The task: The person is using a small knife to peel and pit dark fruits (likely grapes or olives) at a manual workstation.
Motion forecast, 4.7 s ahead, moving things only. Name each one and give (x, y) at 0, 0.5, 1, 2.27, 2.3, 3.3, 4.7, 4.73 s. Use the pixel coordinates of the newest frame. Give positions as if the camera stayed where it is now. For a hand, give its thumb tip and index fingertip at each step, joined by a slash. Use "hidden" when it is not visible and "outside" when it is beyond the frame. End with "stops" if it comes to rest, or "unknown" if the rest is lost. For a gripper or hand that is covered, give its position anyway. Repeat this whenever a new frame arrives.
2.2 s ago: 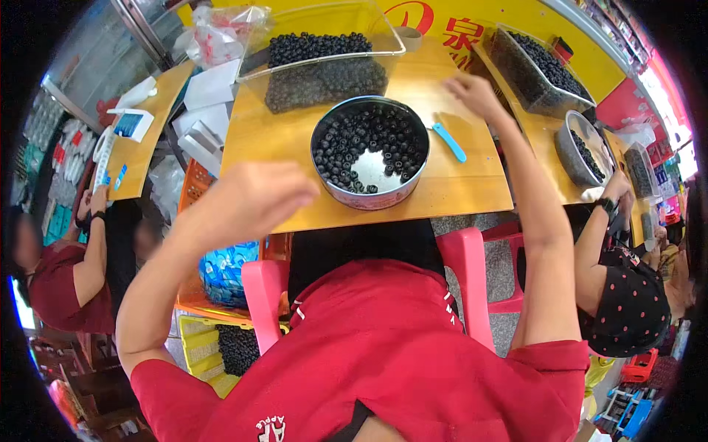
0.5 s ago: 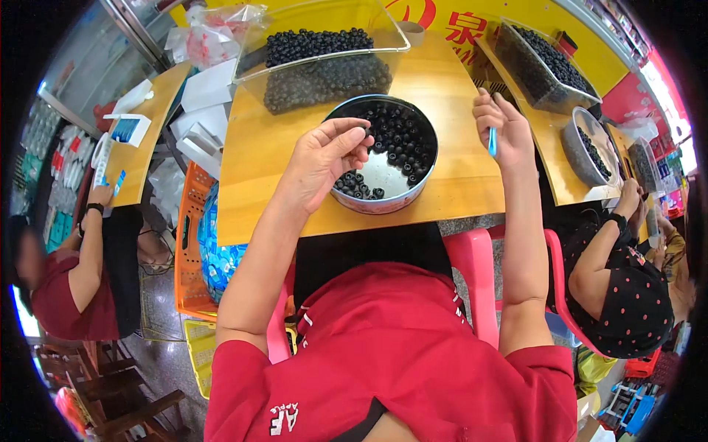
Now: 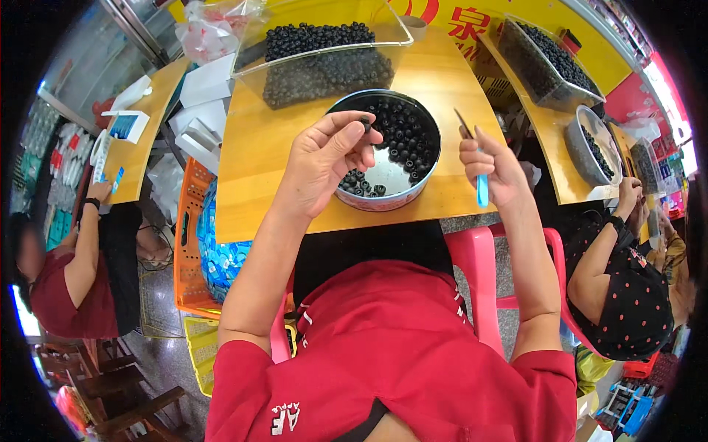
small knife with blue handle: (477, 159) (442, 147) (434, 153) (479, 157) (479, 157) (441, 160) (439, 166) (439, 167)
small round black fruit: (366, 126) (400, 155) (399, 150) (361, 124) (360, 128) hidden hidden hidden
small round black fruit: hidden hidden hidden hidden hidden (414, 150) (405, 164) (405, 165)
left hand: (354, 125)/(371, 117) (399, 167)/(399, 154) (400, 161)/(397, 145) (369, 104)/(378, 109) (373, 101)/(381, 109) (414, 159)/(414, 143) (405, 172)/(402, 155) (405, 173)/(402, 157)
right hand: (482, 125)/(467, 123) (417, 138)/(412, 133) (416, 140)/(408, 135) (487, 126)/(466, 118) (487, 129)/(467, 122) (437, 147)/(423, 140) (430, 160)/(413, 150) (430, 160)/(412, 152)

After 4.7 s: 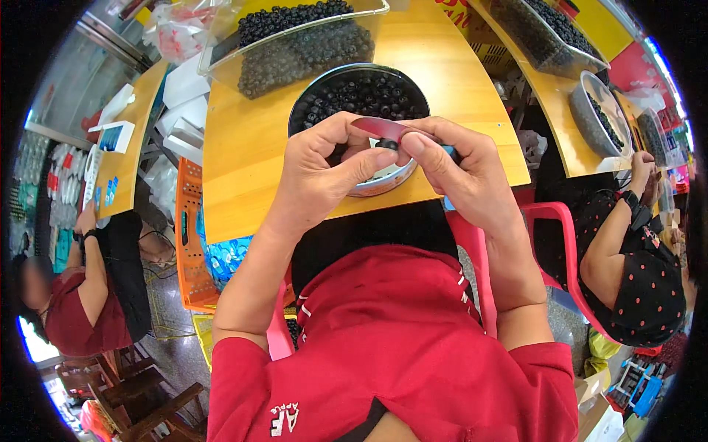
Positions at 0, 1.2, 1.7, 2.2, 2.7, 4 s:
small knife with blue handle: (429, 145) (417, 149) (424, 153) (431, 139) (449, 131) (435, 128)
left hand: (387, 156)/(383, 137) (381, 148)/(381, 132) (381, 159)/(379, 140) (358, 133)/(366, 128) (364, 168)/(365, 157) (392, 143)/(394, 131)
right hand: (413, 139)/(394, 130) (412, 132)/(381, 117) (415, 134)/(384, 127) (433, 120)/(402, 133) (453, 113)/(424, 112) (408, 121)/(399, 113)

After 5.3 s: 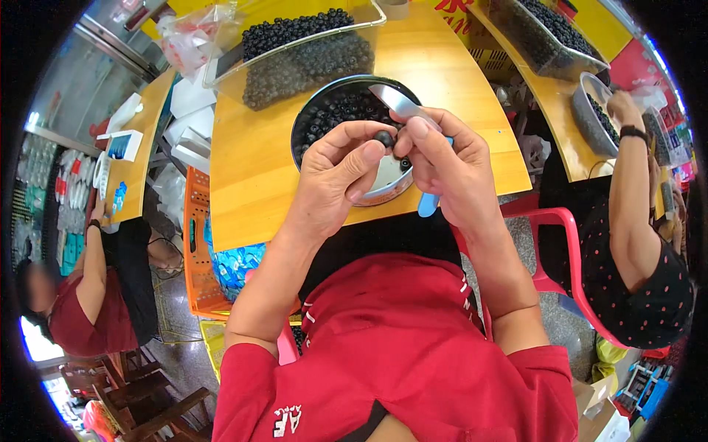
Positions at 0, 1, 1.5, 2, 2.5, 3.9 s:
left hand: (375, 145)/(387, 130) (361, 152)/(359, 151) (360, 163)/(358, 154) (348, 162)/(349, 150) (390, 159)/(387, 136) (390, 149)/(395, 131)
right hand: (416, 125)/(396, 114) (449, 116)/(421, 110) unknown

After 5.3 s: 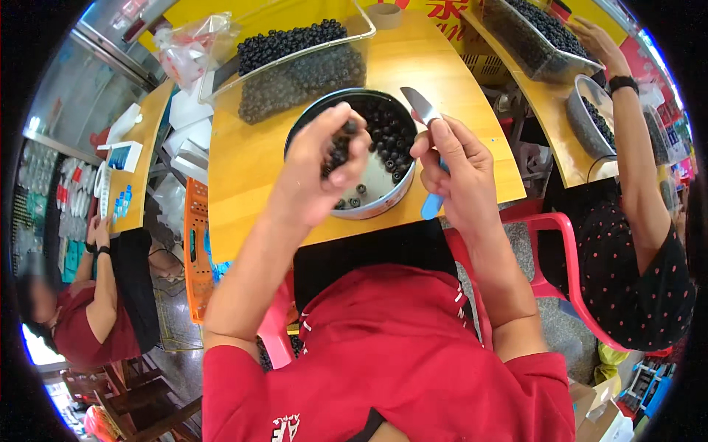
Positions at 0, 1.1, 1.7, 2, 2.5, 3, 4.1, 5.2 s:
small knife with blue handle: (439, 139) (458, 157) (470, 165) (460, 136) (464, 136) (413, 129) (403, 118) (397, 125)
small round black fruit: hidden hidden hidden hidden hidden (377, 148) (363, 130) (357, 128)
left hand: (343, 111)/(358, 127) (127, 302)/(135, 319) (173, 292)/(168, 290) (289, 163)/(311, 143) (376, 190)/(373, 175) (373, 159)/(367, 139) (360, 146)/(361, 120) (351, 137)/(357, 119)
right hand: (442, 125)/(418, 115) (465, 127)/(450, 125) (473, 120)/(458, 118) (466, 120)/(447, 118) (471, 130)/(452, 127) (382, 135)/(390, 122) (377, 119)/(375, 105) (387, 121)/(372, 124)

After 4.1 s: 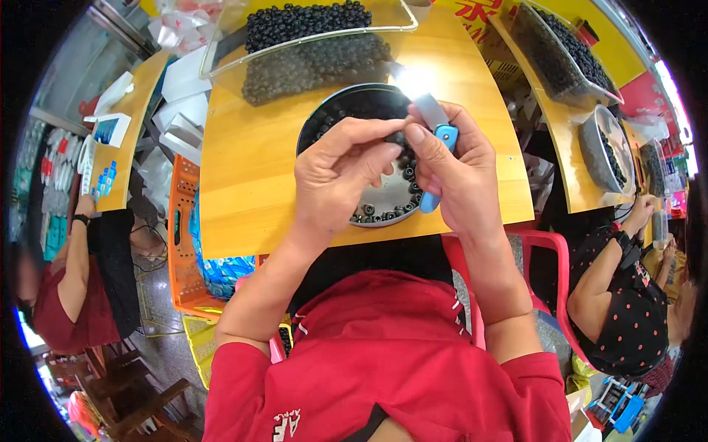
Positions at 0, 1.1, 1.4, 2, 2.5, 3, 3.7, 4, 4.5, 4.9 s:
small knife with blue handle: (445, 133) (437, 139) (437, 142) (462, 136) (466, 139) (476, 143) (475, 147) (474, 139) (465, 139) (460, 146)
small round black fruit: hidden hidden hidden hidden hidden (426, 135) (429, 139) (426, 147) (413, 144) (411, 150)
left hand: (392, 155)/(398, 126) (386, 144)/(393, 124) (389, 138)/(397, 120) (345, 108)/(364, 107) (367, 177)/(370, 163) (414, 128)/(420, 121) (424, 146)/(434, 127) (424, 158)/(428, 138) (409, 157)/(410, 138) (410, 160)/(420, 144)
right hand: (417, 129)/(414, 111) (429, 134)/(407, 132) (435, 134)/(410, 125) (460, 124)/(435, 125) (462, 130)/(439, 120) (436, 144)/(452, 108) (442, 149)/(451, 115) (442, 140)/(444, 111) (432, 140)/(432, 110) (423, 152)/(428, 120)

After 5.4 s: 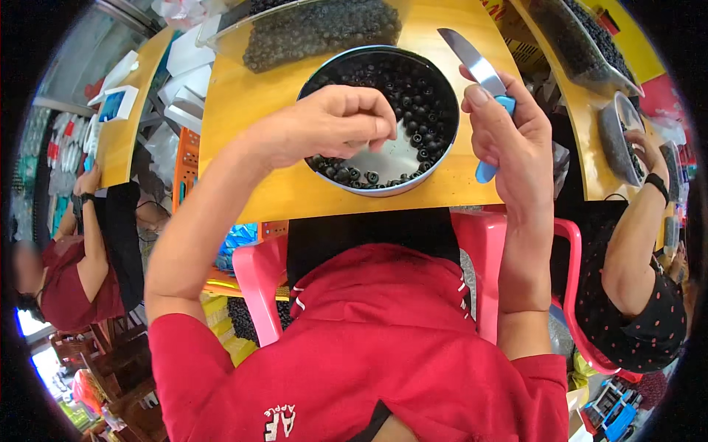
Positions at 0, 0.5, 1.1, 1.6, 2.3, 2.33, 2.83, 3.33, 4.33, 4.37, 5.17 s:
small knife with blue handle: (501, 101) (502, 107) (480, 112) (485, 112) (464, 108) (464, 107) (465, 107) (452, 109) (485, 106) (486, 105) (493, 107)
small round black fruit: hidden hidden (429, 107) (429, 102) (414, 110) (413, 111) (421, 114) (428, 115) (331, 85) (331, 85) hidden
left hand: (385, 131)/(387, 136) (383, 152)/(379, 142) (415, 99)/(429, 97) (426, 119)/(426, 90) (420, 125)/(422, 104) (419, 125)/(422, 104) (415, 125)/(427, 109) (416, 122)/(425, 108) (342, 52)/(351, 71) (356, 65)/(359, 84) (377, 122)/(376, 116)
right hand: (475, 91)/(466, 71) (475, 100)/(468, 82) (451, 102)/(449, 76) (459, 101)/(460, 69) (431, 104)/(431, 82) (433, 104)/(430, 82) (443, 101)/(422, 83) (450, 101)/(415, 85) (470, 96)/(448, 67) (472, 95)/(448, 67) (485, 94)/(463, 82)

